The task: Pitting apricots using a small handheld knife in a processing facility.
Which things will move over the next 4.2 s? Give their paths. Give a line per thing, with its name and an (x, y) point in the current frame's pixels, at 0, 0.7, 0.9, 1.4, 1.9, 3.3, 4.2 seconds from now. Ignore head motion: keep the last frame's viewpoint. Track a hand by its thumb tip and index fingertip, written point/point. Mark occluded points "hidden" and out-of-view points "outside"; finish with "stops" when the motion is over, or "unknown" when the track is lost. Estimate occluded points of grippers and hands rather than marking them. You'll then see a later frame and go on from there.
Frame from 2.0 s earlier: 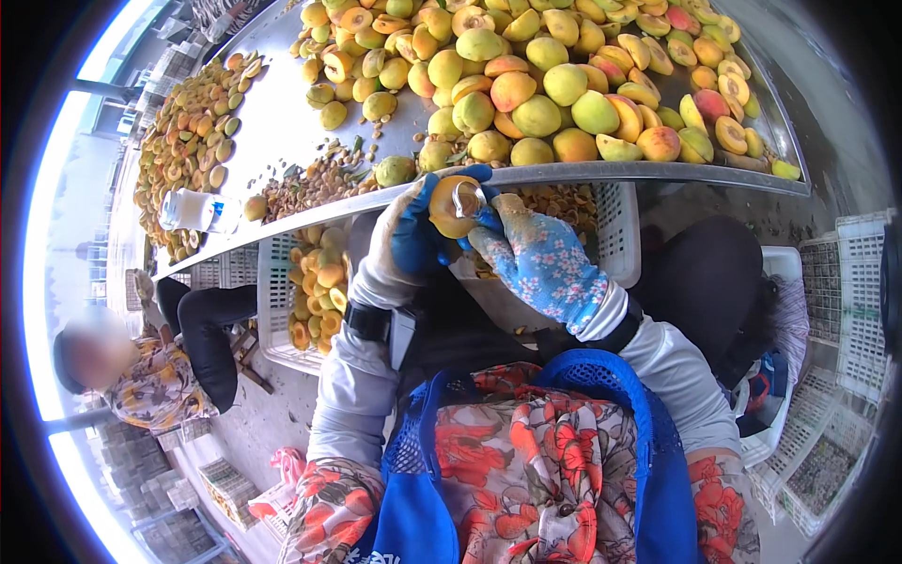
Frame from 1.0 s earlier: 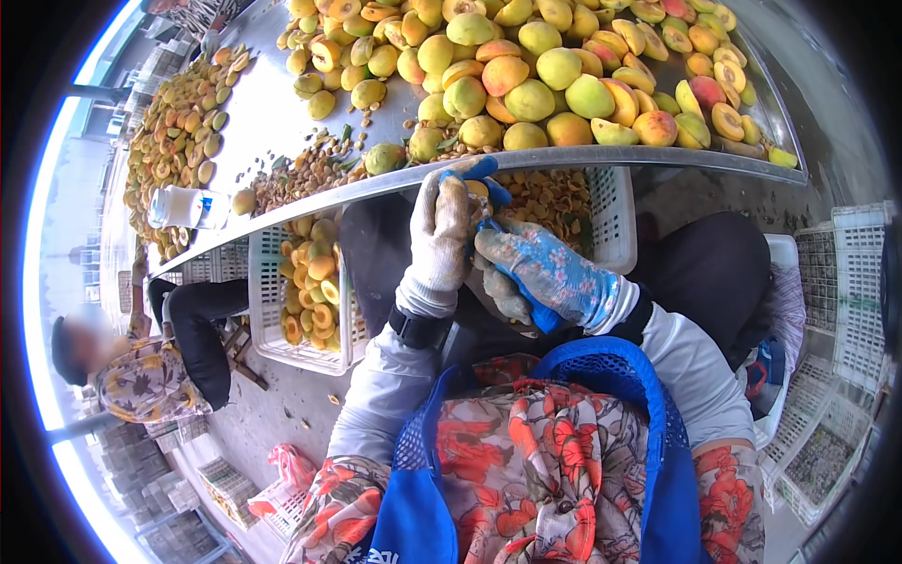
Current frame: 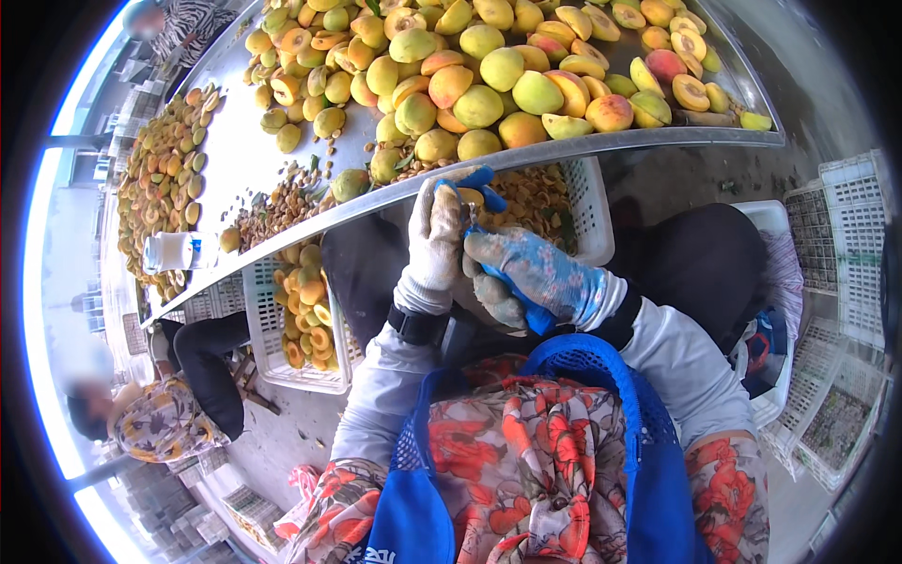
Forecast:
small blue-handled pitting knife: (486, 247) (525, 212) (551, 214) (514, 258) (503, 223) (472, 228) (506, 161)
yellow-orange apricot half: (467, 202) (330, 255) hidden hidden hidden hidden hidden
yellow-green apricot half: (388, 165) (388, 165) (388, 165) (388, 165) (388, 165) (380, 157) (482, 163)
left hand: (446, 183)/(480, 174) (297, 237)/(330, 220) (268, 283)/(280, 269) (288, 268)/(274, 254) (356, 162)/(349, 144) (371, 162)/(369, 127) (458, 183)/(449, 162)
right hand: (472, 236)/(472, 270) (517, 228)/(534, 216) (547, 239)/(559, 230) (523, 277)/(530, 261) (511, 241)/(509, 217) (470, 257)/(485, 232) (473, 181)/(498, 166)

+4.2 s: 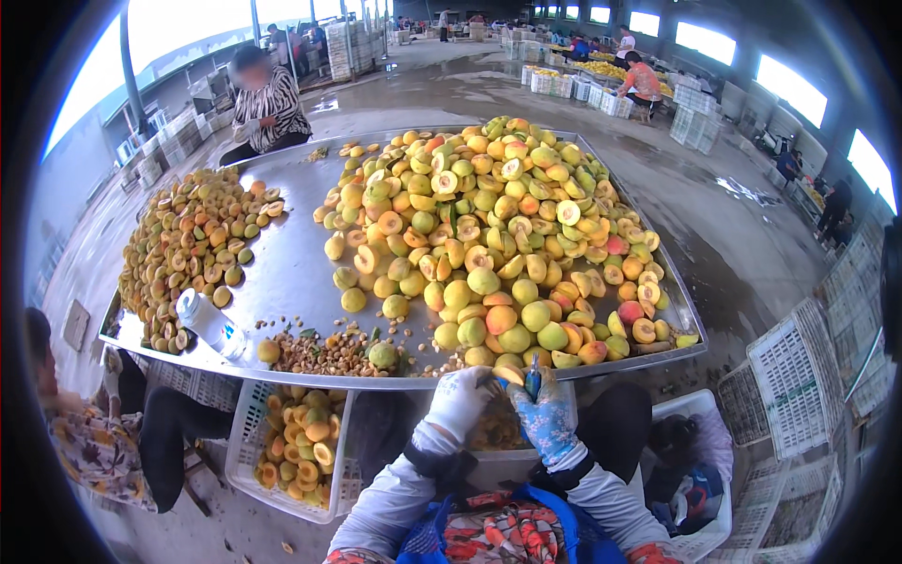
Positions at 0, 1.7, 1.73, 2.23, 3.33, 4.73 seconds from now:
small blue-handled pitting knife: (533, 378) (491, 409) (486, 414) (472, 428) (466, 430) (508, 422)
yellow-green apricot half: (507, 375) (461, 406) (461, 406) (464, 412) (465, 409) hidden
left hand: (495, 386)/(488, 370) (425, 369)/(468, 367) (424, 370)/(467, 367) (449, 389)/(478, 383) (441, 389)/(474, 385) (407, 366)/(394, 335)
right hand: (510, 387)/(526, 380) (481, 425)/(491, 418) (476, 430)/(489, 420) (463, 436)/(478, 425) (457, 438)/(472, 426) (498, 431)/(506, 424)

